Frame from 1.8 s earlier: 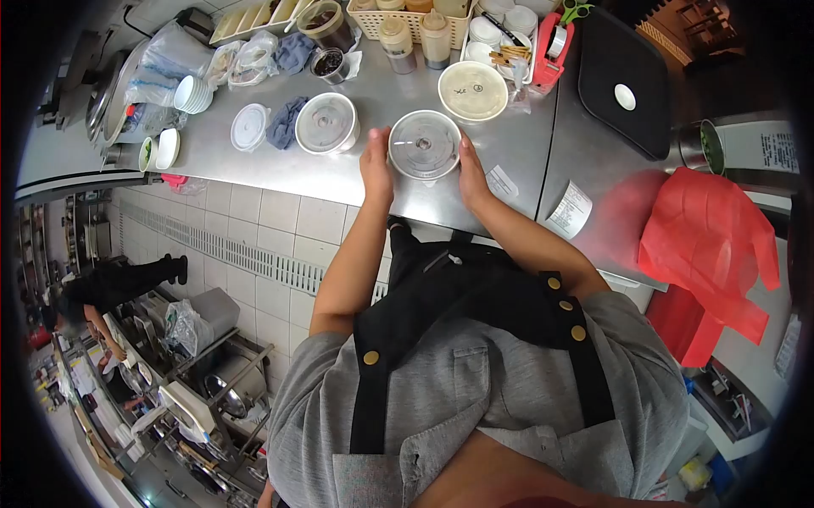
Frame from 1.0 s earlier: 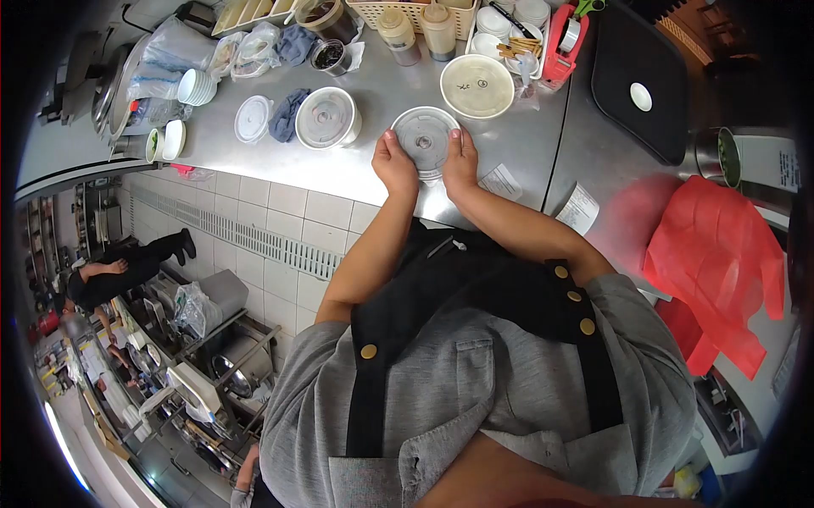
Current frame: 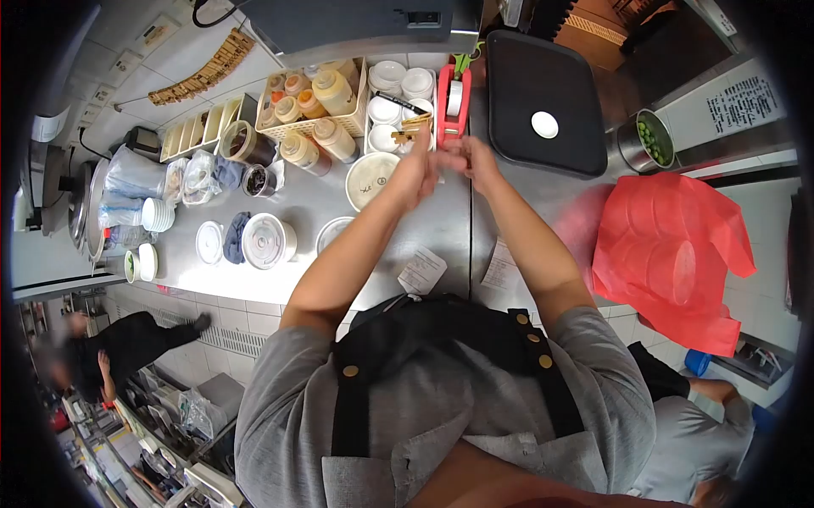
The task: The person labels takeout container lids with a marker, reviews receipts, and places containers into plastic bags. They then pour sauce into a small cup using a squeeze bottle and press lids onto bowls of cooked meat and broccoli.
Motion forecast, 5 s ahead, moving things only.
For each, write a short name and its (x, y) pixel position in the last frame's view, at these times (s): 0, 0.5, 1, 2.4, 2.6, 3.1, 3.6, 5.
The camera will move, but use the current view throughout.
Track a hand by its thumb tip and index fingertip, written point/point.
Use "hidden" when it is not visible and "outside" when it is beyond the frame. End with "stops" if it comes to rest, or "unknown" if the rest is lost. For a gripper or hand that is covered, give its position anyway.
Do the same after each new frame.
black marker: (401, 103) (401, 103) (401, 103) (401, 103) (401, 103) (401, 103) (401, 103) (374, 259)
strip of clear tape: hidden (447, 192) (270, 252) (253, 234) (262, 225) hidden hidden hidden
left hand: (420, 125)/(459, 164) (423, 229)/(439, 258) (254, 291)/(249, 281) (226, 254)/(241, 232) (222, 235)/(241, 220) (252, 220)/(247, 221) (226, 232)/(241, 222) (347, 279)/(333, 249)
right hand: (460, 137)/(447, 146) (453, 147)/(467, 141) (290, 198)/(292, 198) (273, 204)/(265, 211) (286, 197)/(285, 198) (266, 214)/(274, 205) (280, 202)/(289, 186) (377, 232)/(382, 228)

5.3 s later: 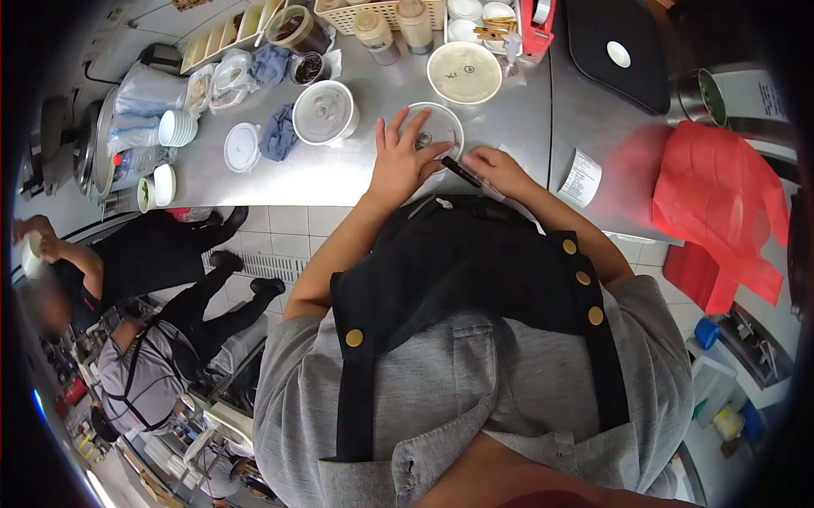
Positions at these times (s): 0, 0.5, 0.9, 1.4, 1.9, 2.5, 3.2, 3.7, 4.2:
black marker: (468, 177) (449, 194) (443, 180) (488, 116) (531, 88) (448, 163) (369, 139) (377, 137) (376, 139)
left hand: (439, 166)/(449, 144) (400, 189)/(397, 183) (410, 176)/(413, 162) (449, 172)/(443, 165) (465, 150)/(462, 146) (454, 137)/(475, 153) (389, 122)/(378, 132) (396, 127)/(388, 139) (398, 126)/(390, 138)
right hand: (464, 161)/(469, 165) (456, 205)/(455, 194) (459, 184)/(465, 173) (471, 164)/(476, 158) (525, 101)/(518, 87) (484, 177)/(482, 164) (457, 141)/(462, 155) stops

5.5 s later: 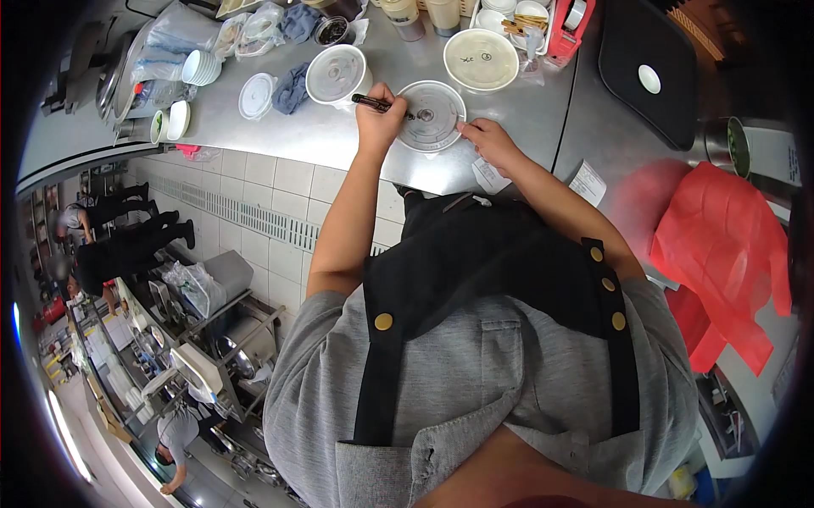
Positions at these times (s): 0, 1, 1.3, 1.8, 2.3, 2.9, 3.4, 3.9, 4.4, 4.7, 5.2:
black marker: (379, 104) (394, 105) (390, 104) (405, 102) (409, 100) (409, 101) (374, 92) (258, 88) (288, 72) stops
left hand: (405, 97)/(391, 109) (417, 100)/(403, 109) (416, 97)/(400, 107) (428, 99)/(413, 106) (433, 100)/(418, 108) (434, 99)/(419, 106) (414, 82)/(403, 89) (261, 68)/(264, 79) (301, 61)/(295, 71) (304, 61)/(298, 71) (309, 62)/(301, 71)
right hand: (457, 125)/(459, 135) (456, 125)/(460, 138) (456, 125)/(460, 140) (457, 125)/(459, 137) (457, 125)/(460, 139) (456, 124)/(460, 139) (459, 122)/(467, 139) (387, 60)/(395, 60) (349, 67)/(371, 68) (358, 67)/(372, 68) (359, 69)/(371, 69)

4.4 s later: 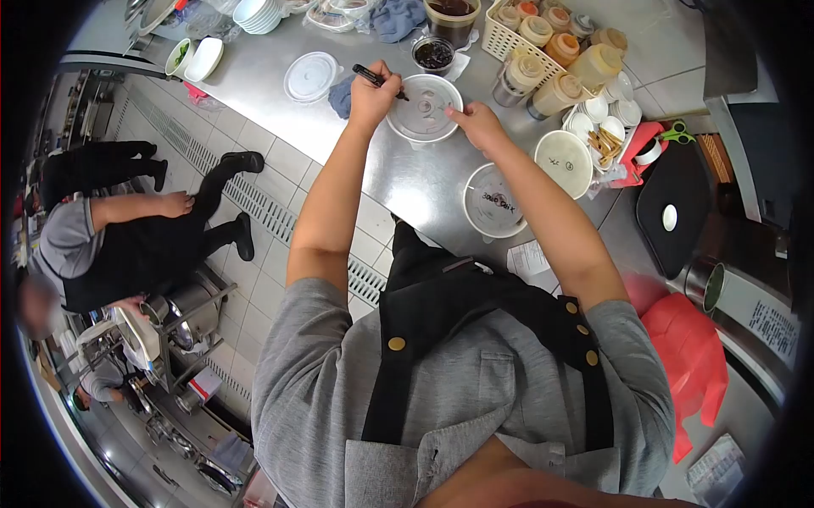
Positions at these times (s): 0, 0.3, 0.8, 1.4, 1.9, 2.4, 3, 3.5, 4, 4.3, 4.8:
black marker: (379, 81) (385, 83) (389, 83) (397, 85) (403, 83) (411, 84) (414, 86) (420, 88) (478, 131) (509, 192) (507, 263)
left hand: (398, 77)/(387, 85) (404, 81)/(392, 88) (410, 85)/(396, 90) (418, 89)/(403, 92) (424, 84)/(410, 91) (430, 89)/(413, 92) (433, 89)/(417, 93) (440, 94)/(421, 97) (517, 122)/(494, 140) (540, 194)/(518, 198) (533, 259)/(526, 258)
right hand: (444, 110)/(458, 117) (451, 114)/(460, 118) (453, 118)/(459, 120) (454, 117)/(461, 119) (453, 117)/(461, 121) (452, 117)/(459, 121) (452, 118)/(459, 121) (455, 117)/(460, 120) (520, 147)/(504, 153) (529, 187)/(513, 196) (546, 235)/(520, 247)

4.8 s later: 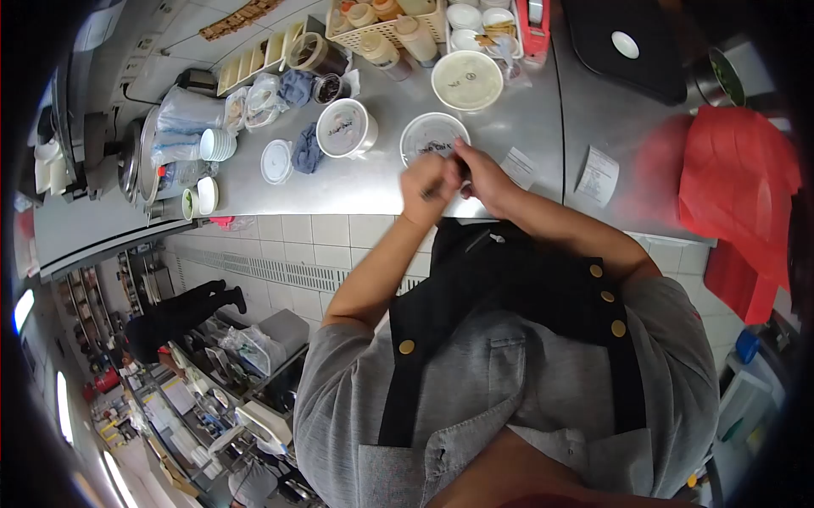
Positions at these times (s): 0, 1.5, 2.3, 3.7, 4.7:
black marker: (439, 187) hidden hidden hidden (357, 83)
red plastic bag: hidden (655, 245) (580, 346) (308, 249) (344, 265)
left hand: (454, 167)/(449, 170) (641, 261)/(652, 246) (597, 343)/(590, 341) (292, 269)/(298, 252) (343, 254)/(344, 248)
right hand: (456, 141)/(447, 167) (552, 356)/(552, 356) (589, 339)/(587, 335) (230, 153)/(215, 143) unknown

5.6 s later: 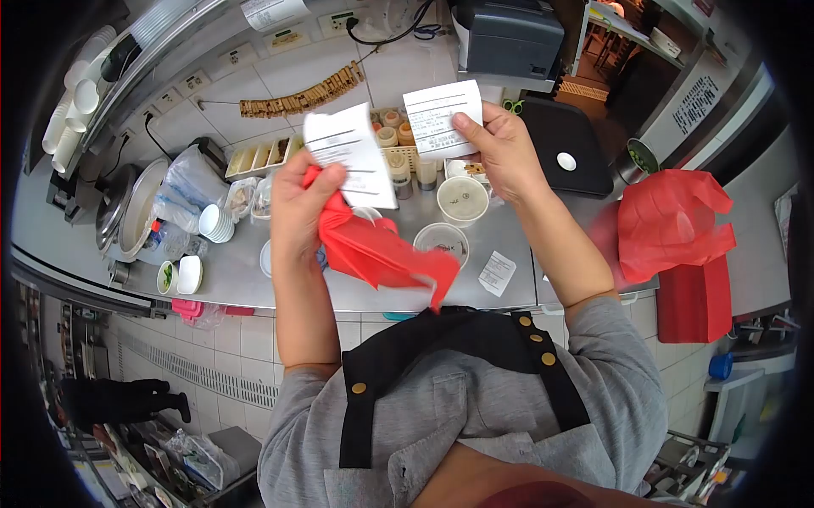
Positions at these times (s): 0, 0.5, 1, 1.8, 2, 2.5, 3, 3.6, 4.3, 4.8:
red plastic bag: (379, 251) (398, 215) (374, 229) (365, 278) (372, 273) (358, 295) (340, 305) (357, 306) (353, 318) (309, 348)
bunch of paper receipts: (440, 121) (385, 131) (377, 124) (424, 43) (424, 4) hidden outside hidden hidden hidden
single paper receipt: hidden outside outside outside outside outside outside outside (464, 48) hidden
left hand: (340, 166)/(338, 155) (385, 142)/(373, 149) (357, 150)/(349, 157) (355, 207)/(354, 199) (371, 208)/(370, 188) (339, 232)/(346, 227) (318, 248)/(327, 242) (340, 248)/(349, 243) (337, 264)/(347, 259) (293, 339)/(286, 296)
right hand: (455, 114)/(442, 112) (409, 137)/(401, 130) (397, 131)/(391, 106) (442, 56)/(426, 38) (462, 33)/(423, 9) unknown

